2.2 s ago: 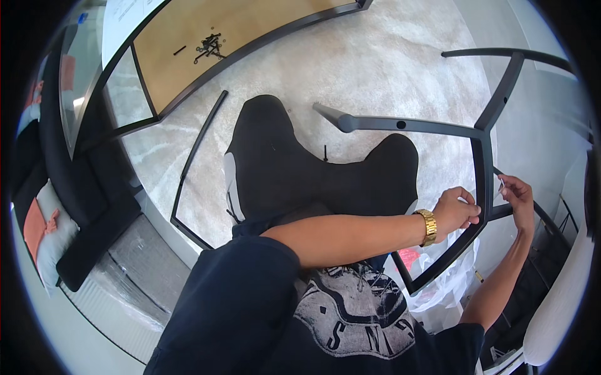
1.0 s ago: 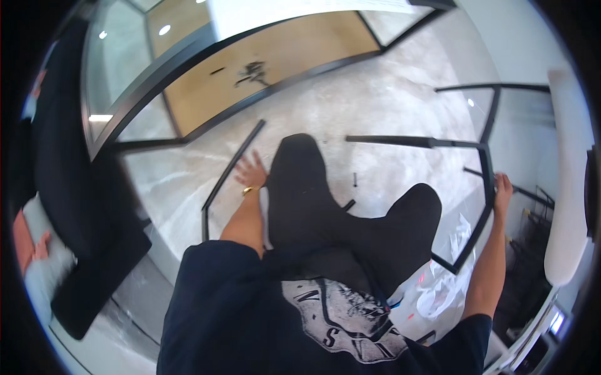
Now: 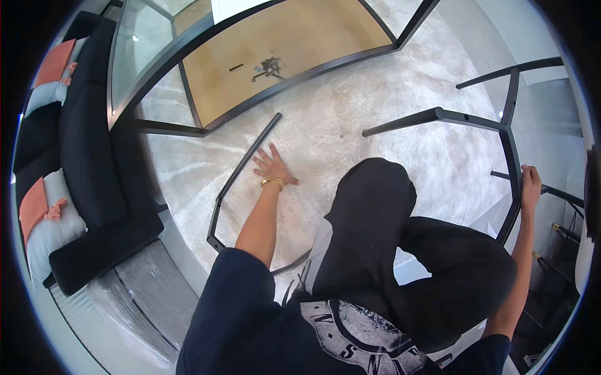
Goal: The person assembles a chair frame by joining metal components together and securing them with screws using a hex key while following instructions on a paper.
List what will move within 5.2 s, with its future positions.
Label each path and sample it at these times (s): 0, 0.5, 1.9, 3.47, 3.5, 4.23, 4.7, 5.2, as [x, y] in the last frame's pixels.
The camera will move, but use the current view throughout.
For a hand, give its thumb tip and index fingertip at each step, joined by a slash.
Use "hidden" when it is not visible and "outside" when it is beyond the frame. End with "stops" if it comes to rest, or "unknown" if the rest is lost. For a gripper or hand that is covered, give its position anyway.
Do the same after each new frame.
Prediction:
left hand: [298, 180]/[270, 146] [333, 132]/[333, 131] [502, 188]/[502, 189] stops
right hand: [526, 164]/[523, 172] [524, 163]/[521, 167] [511, 202]/[516, 194] stops

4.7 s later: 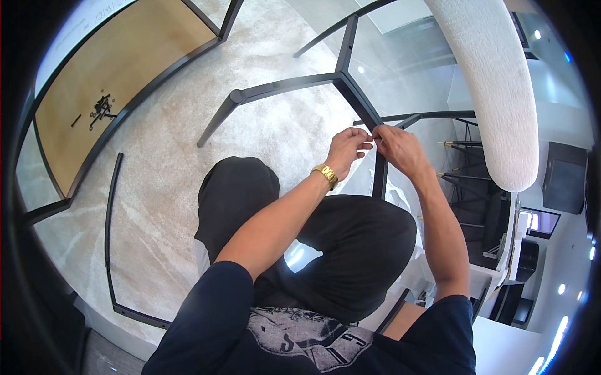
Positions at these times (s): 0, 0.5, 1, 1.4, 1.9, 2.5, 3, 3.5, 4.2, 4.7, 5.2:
small black nut: hidden hidden hidden [401, 167] [379, 167] [380, 168] [380, 167] [386, 166] [375, 142] hidden hidden
left hand: [364, 136]/[366, 136] [365, 134]/[367, 135] [363, 135]/[364, 136] [373, 140]/[373, 141] [373, 138]/[372, 137] [372, 135]/[367, 136] [369, 136]/[369, 137] [368, 125]/[364, 122] [369, 120]/[364, 107] [371, 135]/[370, 140] [372, 133]/[372, 134]
right hand: [381, 142]/[380, 135] [380, 143]/[377, 137] [374, 149]/[375, 144] [395, 172]/[403, 164] [373, 169]/[382, 162] [373, 169]/[382, 163] [373, 168]/[381, 162] [379, 167]/[386, 162] [377, 147]/[378, 139] [379, 140]/[383, 134] [383, 135]/[390, 122]

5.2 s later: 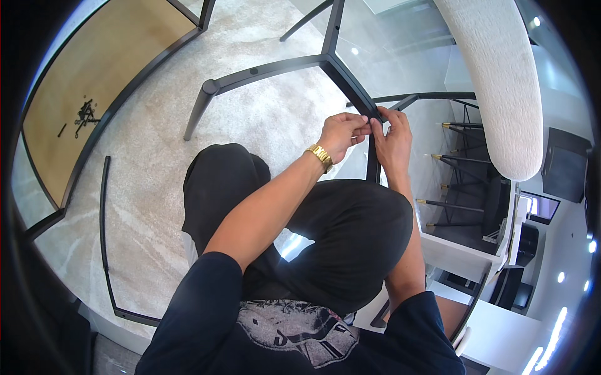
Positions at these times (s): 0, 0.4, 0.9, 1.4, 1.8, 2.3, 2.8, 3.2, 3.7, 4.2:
black metal chair frame with cream backrest: [349, 85] [349, 85] [347, 87] [350, 87] [346, 89] [344, 89] [336, 99] [331, 105] stops
silver hex key: hidden [351, 113] [355, 114] [314, 129] [341, 127] [372, 126] [400, 126] [385, 92] [368, 110] [366, 111]
left hand: [365, 117]/[364, 119] [363, 118]/[358, 111] [361, 119]/[361, 108] [329, 127]/[328, 117] [284, 109]/[282, 98] [346, 131]/[337, 116] [354, 138]/[351, 121] [351, 136]/[349, 118] [348, 133]/[347, 119] [348, 132]/[348, 116]
right hand: [376, 120]/[383, 106] [373, 125]/[379, 107] [370, 125]/[376, 107] [368, 121]/[378, 103] [367, 123]/[375, 107] [364, 123]/[373, 108] [392, 127]/[390, 114] [391, 94]/[381, 88] [371, 95]/[364, 91] [368, 98]/[361, 98]

